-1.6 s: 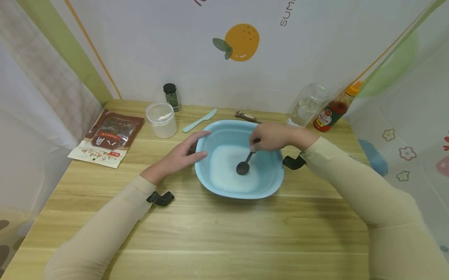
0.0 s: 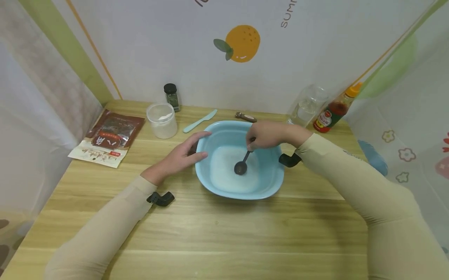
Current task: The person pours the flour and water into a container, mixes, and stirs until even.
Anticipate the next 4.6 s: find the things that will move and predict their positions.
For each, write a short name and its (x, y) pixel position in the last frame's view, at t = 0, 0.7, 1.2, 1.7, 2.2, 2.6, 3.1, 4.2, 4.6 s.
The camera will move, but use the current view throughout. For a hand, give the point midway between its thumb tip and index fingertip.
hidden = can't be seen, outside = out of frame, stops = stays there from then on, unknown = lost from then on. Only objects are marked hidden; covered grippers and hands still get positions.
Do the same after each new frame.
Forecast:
black spoon: (246, 158) (232, 165) (229, 168) (229, 140) (236, 169) (258, 157) (255, 150) (225, 158) (246, 160)
right hand: (247, 151) (238, 155) (234, 157) (234, 137) (241, 161) (260, 148) (257, 144) (231, 153) (249, 153)

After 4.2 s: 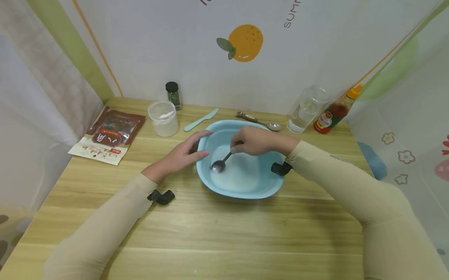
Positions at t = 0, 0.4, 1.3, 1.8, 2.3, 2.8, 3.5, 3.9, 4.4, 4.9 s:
black spoon: (227, 157) (247, 160) (244, 149) (234, 166) (236, 144) (246, 163) (245, 149) (239, 168) (243, 163) (242, 163)
right hand: (233, 152) (250, 152) (249, 144) (239, 158) (242, 141) (249, 155) (250, 144) (245, 157) stops

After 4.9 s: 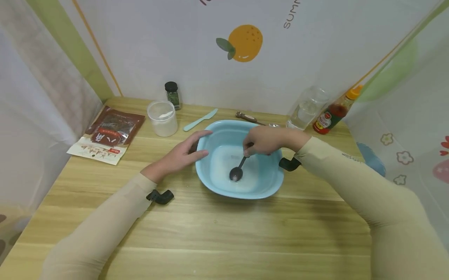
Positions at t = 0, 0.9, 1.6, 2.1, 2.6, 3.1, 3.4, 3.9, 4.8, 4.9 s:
black spoon: (241, 163) (227, 157) (257, 147) (234, 142) (256, 159) (246, 147) (239, 168) (236, 141) (237, 147) (239, 157)
right hand: (246, 154) (233, 153) (260, 141) (242, 138) (259, 152) (250, 145) (244, 159) (241, 139) (245, 144) (246, 148)

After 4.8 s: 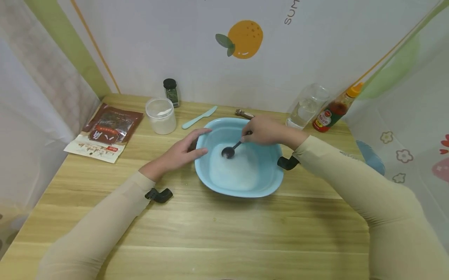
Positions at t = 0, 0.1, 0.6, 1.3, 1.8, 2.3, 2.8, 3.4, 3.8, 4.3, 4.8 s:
black spoon: (236, 145) (238, 155) (235, 151) (230, 163) (248, 145) (246, 157) (250, 156) (256, 160) (248, 158) (243, 160) (239, 157)
right hand: (245, 143) (246, 147) (243, 146) (237, 156) (252, 140) (249, 149) (252, 148) (257, 153) (250, 154) (245, 155) (241, 152)

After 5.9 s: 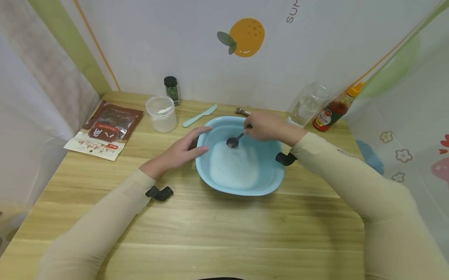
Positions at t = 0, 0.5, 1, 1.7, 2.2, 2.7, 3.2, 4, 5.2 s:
black spoon: (239, 137) (249, 160) (233, 144) (236, 158) (236, 147) (231, 146) (233, 149) (243, 162) (242, 140)
right hand: (245, 133) (254, 150) (241, 141) (243, 150) (244, 145) (238, 145) (239, 148) (247, 153) (249, 137)

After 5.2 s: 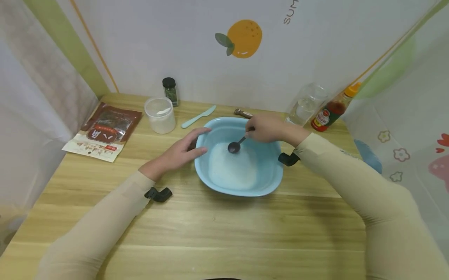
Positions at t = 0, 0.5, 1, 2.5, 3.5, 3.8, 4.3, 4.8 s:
black spoon: (241, 141) (251, 164) (235, 138) (249, 139) (246, 165) (249, 155) (248, 157) (243, 153)
right hand: (247, 138) (254, 155) (240, 137) (254, 135) (251, 155) (251, 149) stops

